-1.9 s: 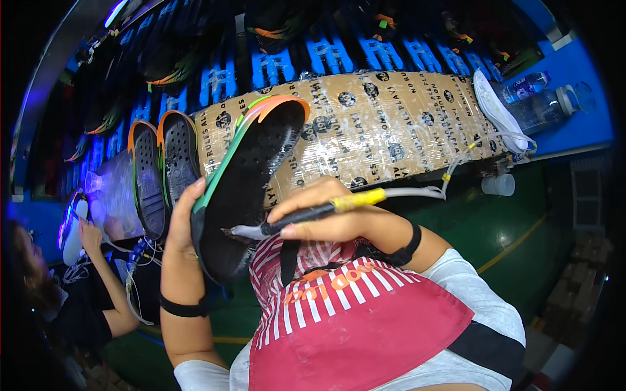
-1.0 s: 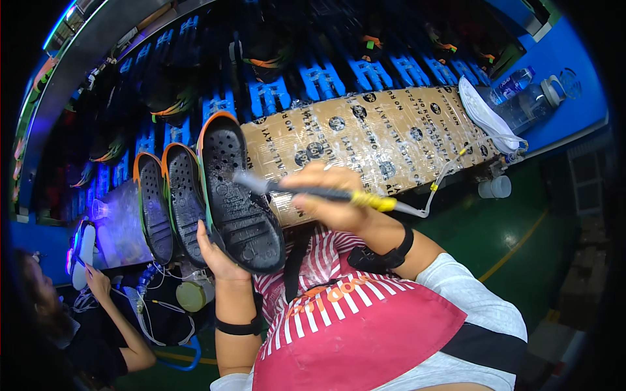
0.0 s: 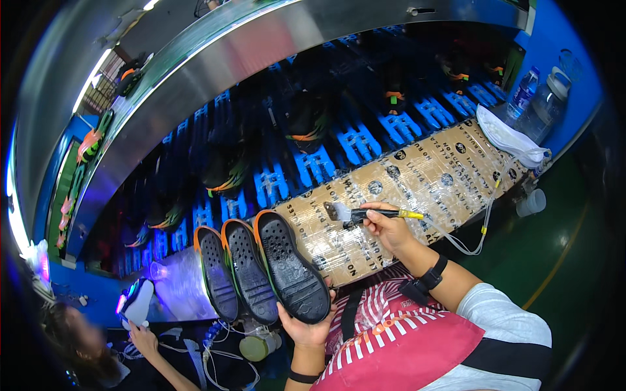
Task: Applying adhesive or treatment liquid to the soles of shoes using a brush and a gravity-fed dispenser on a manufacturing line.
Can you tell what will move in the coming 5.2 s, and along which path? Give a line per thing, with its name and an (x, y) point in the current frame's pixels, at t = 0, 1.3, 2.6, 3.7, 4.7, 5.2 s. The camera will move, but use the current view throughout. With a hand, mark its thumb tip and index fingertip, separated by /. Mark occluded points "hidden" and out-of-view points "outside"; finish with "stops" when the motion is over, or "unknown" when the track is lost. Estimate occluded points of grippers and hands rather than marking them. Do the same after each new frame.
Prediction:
glue brush with yellow-taped handle and feed tube: (372, 213) (367, 218) (372, 216) (370, 217) (366, 225) (366, 226)
black shoe sole with orange and green trim: (291, 267) (154, 55) stops
black shoe sole with orange and green trim: (249, 271) (249, 271) (248, 272) (150, 276) (109, 104) (103, 112)
left hand: (274, 302)/(308, 278) (128, 116)/(136, 117) (281, 307)/(247, 309) (152, 358)/(146, 331) (92, 133)/(61, 160) (89, 134)/(63, 159)
right hand: (369, 213)/(363, 207) (362, 219)/(355, 213) (368, 215)/(361, 209) (366, 219)/(361, 212) (359, 228)/(354, 220) (359, 231)/(354, 224)

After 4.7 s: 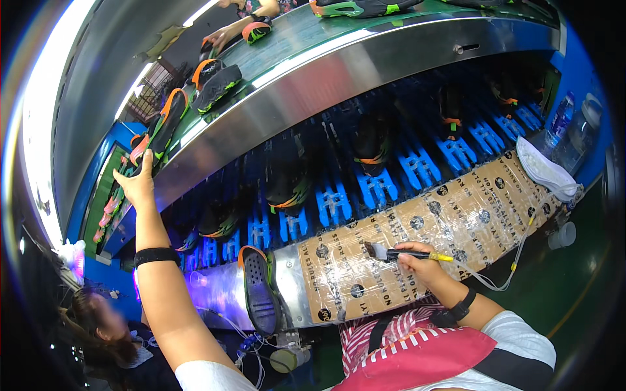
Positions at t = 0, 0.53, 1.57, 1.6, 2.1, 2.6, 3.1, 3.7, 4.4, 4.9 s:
black shoe sole with orange and green trim: (166, 125) (158, 130) (155, 140) (155, 139) (155, 139) (159, 129) (143, 149) (149, 154) (149, 174) (211, 210)
left hand: (149, 151)/(115, 171) (144, 148)/(115, 168) (129, 167)/(127, 169) (129, 167)/(127, 169) (114, 162)/(100, 164) (148, 146)/(119, 148) (100, 175)/(91, 189) (121, 189)/(138, 171) (139, 217)/(157, 179) (187, 267)/(215, 217)
right hand: (400, 257)/(395, 248) (399, 260)/(396, 253) (407, 261)/(403, 253) (407, 261)/(403, 253) (404, 259)/(400, 253) (403, 261)/(398, 254) (401, 261)/(396, 253) (399, 258)/(394, 251) (399, 258)/(394, 250) (412, 244)/(398, 248)

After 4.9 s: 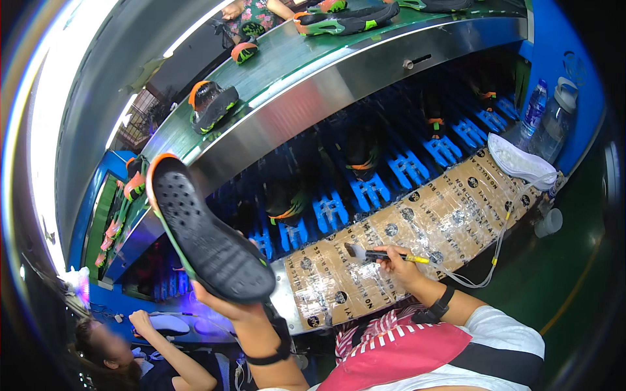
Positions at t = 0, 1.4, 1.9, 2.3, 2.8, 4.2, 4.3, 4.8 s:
glue brush with yellow-taped handle and feed tube: (384, 255) (314, 263) (315, 265) (318, 266) (323, 269) (311, 276) (316, 271) (369, 243)
black shoe sole with orange and green trim: (207, 233) (305, 295) (305, 298) (296, 302) (292, 306) (304, 309) (305, 311) (273, 318)
left hand: (192, 280)/(210, 239) (325, 337)/(304, 312) (320, 340)/(302, 317) (302, 340)/(309, 322) (292, 346)/(312, 323) (293, 350)/(317, 326) (283, 345)/(309, 321) (249, 350)/(273, 322)
right hand: (386, 247)/(374, 251) (297, 276)/(314, 275) (293, 278)/(305, 283) (301, 274)/(307, 276) (305, 277)/(304, 268) (291, 290)/(297, 291) (294, 282)/(299, 284) (338, 243)/(332, 245)

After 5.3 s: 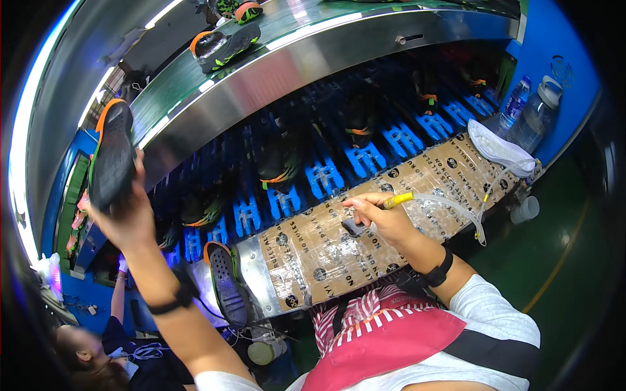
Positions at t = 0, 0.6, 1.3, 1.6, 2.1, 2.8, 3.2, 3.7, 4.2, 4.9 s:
glue brush with yellow-taped handle and feed tube: (377, 209) (394, 205) (395, 204) (380, 217) (373, 225) (388, 213) (388, 216) (393, 219) (389, 206) (395, 201)
black shoe sole with orange and green trim: (112, 156) (120, 137) (126, 125) stops
black shoe sole with orange and green trim: (227, 283) (227, 283) (227, 283) (227, 283) (227, 283) (224, 288) (216, 282) (206, 271) (140, 294) (88, 194)
left hand: (92, 196)/(117, 162) (109, 150)/(93, 169) (97, 204)/(93, 194) (72, 353)/(65, 319) unknown
right hand: (353, 202)/(343, 206) (378, 194)/(367, 198) (374, 203)/(368, 202) (355, 220)/(359, 225) (353, 215)/(360, 231) (411, 190)/(378, 183) (415, 195)/(376, 195) (398, 215)/(380, 207) (386, 207)/(377, 195) (391, 199)/(382, 190)

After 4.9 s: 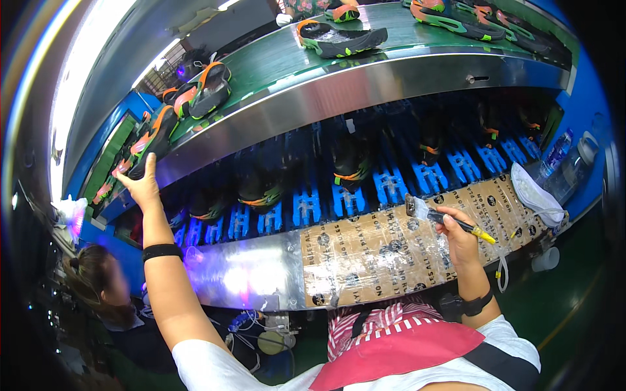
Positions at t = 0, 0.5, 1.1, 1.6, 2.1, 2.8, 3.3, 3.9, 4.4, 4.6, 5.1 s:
glue brush with yellow-taped handle and feed tube: (448, 220) (449, 212) (439, 205) (456, 208) (452, 217) (450, 223) (429, 208) (409, 246) (353, 310) (333, 317) (333, 326)
black shoe sole with orange and green trim: (155, 140) (155, 131) (157, 127) (165, 119) (180, 105) hidden hidden hidden hidden hidden hidden
black shoe sole with orange and green trim: (184, 101) (184, 101) (184, 101) (180, 95) (166, 193) (242, 313) (335, 310) (343, 301) (318, 297) stops
left hand: (152, 154)/(118, 169) (151, 144)/(120, 158) (142, 139)/(114, 151) (174, 112)/(167, 107) (139, 268)/(119, 238) (200, 356)/(172, 321) (337, 364)/(319, 355) (327, 314)/(360, 307) (308, 313)/(335, 294) (322, 320)/(346, 299) (315, 326)/(341, 305)
right hand: (446, 218)/(438, 209) (446, 211)/(441, 202) (436, 202)/(431, 196) (455, 205)/(449, 197) (452, 214)/(441, 206) (460, 220)/(445, 210) (432, 203)/(418, 197) (403, 249)/(395, 236) (335, 311)/(331, 301) (327, 310)/(325, 301) (329, 323)/(323, 314)

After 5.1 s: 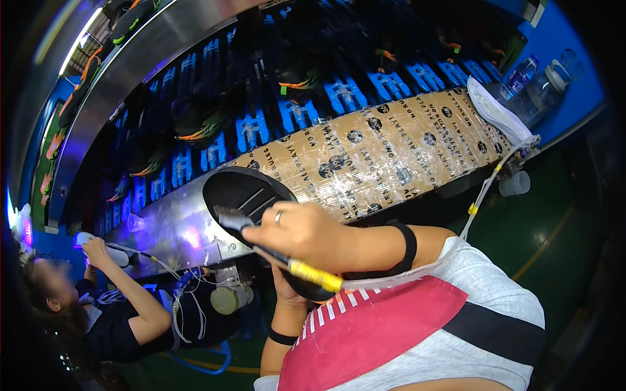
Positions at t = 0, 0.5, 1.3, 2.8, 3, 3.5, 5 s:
glue brush with yellow-taped handle and feed tube: (274, 254) (271, 274) (276, 293) (298, 289) (299, 294) (298, 278) (307, 280)
black shoe sole with orange and green trim: (260, 221) (248, 224) (224, 234) (182, 246) (180, 243) (217, 211) (295, 219)
left hand: (262, 261)/(288, 233) (262, 260)/(280, 239) (240, 278)/(258, 252) (198, 282)/(222, 243) (194, 284)/(226, 239) (209, 261)/(233, 236) (254, 237)/(272, 239)
right hand: (269, 251)/(257, 238) (269, 272)/(258, 261) (271, 288)/(255, 282) (289, 309)/(273, 302) (291, 306)/(273, 300) (291, 293)/(273, 287) (300, 284)/(282, 283)

